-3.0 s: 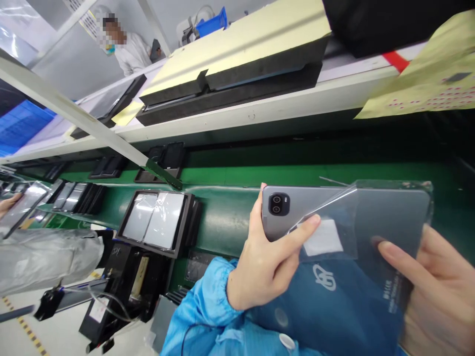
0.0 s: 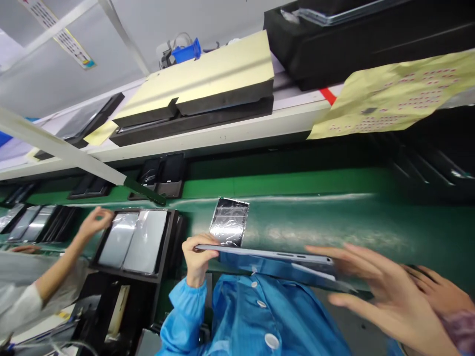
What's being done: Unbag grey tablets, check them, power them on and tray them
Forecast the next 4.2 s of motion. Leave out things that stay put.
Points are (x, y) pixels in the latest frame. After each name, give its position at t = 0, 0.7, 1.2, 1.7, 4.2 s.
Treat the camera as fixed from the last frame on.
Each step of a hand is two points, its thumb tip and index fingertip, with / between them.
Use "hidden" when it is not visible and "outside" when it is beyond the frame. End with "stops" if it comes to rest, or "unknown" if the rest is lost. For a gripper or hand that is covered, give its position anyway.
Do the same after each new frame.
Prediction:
grey tablet in clear plastic sleeve: (271, 265) (259, 271) (265, 287) (225, 289) (266, 251)
left hand: (218, 253)/(217, 247) (216, 279)/(215, 261) (220, 290)/(217, 266) (260, 290)/(256, 275) (231, 235)/(226, 220)
right hand: (324, 287)/(330, 250) (324, 294)/(305, 294) unknown

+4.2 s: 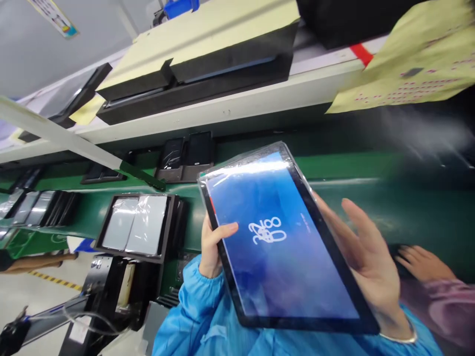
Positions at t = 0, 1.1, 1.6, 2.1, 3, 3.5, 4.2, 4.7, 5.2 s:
grey tablet in clear plastic sleeve: (281, 239) (290, 229) (308, 228) (335, 223) (335, 223) (335, 223) hidden hidden hidden
grey tablet in clear plastic sleeve: (228, 210) (228, 210) (228, 210) (229, 207) (278, 229) (298, 236) (293, 241) (299, 245) (311, 259)
left hand: (235, 220)/(229, 204) (235, 219)/(230, 200) (264, 219)/(247, 203) (244, 226)/(238, 205) (241, 244)/(253, 235) (250, 261)/(264, 250) (251, 270)/(268, 253) (254, 270)/(273, 257) (234, 232)/(253, 228)

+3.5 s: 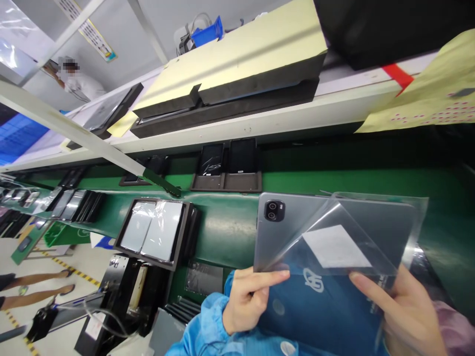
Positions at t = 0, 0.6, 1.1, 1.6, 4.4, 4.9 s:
grey tablet in clear plastic sleeve: (330, 272) (331, 277) (335, 281) (341, 290) (301, 299) (293, 292)
left hand: (268, 284)/(286, 275) (270, 295)/(291, 280) (273, 295)/(295, 284) (256, 254)/(278, 255) (241, 289)/(231, 266) (240, 288)/(230, 266)
right hand: (342, 271)/(357, 252) (343, 268)/(348, 251) (346, 278)/(352, 258) (345, 302)/(347, 302) unknown

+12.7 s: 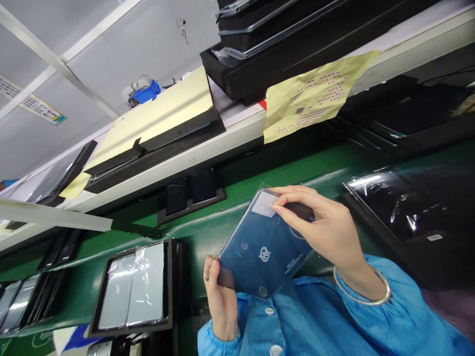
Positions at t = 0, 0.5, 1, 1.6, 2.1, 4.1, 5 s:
grey tablet in clear plastic sleeve: (263, 247) (261, 246) (251, 245) (246, 248) (242, 267) (256, 277) (257, 278)
right hand: (277, 206)/(276, 209) (280, 207)/(278, 209) (278, 209)/(278, 211) (280, 233)/(280, 239) (309, 251)/(280, 253) (329, 256)/(314, 266) (331, 269)/(310, 277)

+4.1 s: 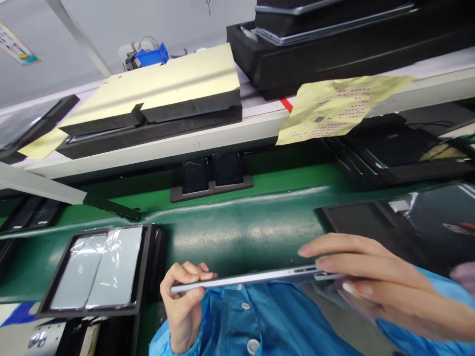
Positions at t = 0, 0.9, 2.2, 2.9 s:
grey tablet in clear plastic sleeve: (256, 280) (256, 281) (273, 306) (282, 310)
left hand: (203, 286)/(195, 283) (206, 285)/(198, 281) (200, 303)/(193, 288) (206, 303)/(196, 286)
right hand: (344, 270)/(328, 278) (341, 283)/(321, 289) (340, 322)/(358, 321) (345, 337)/(379, 329)

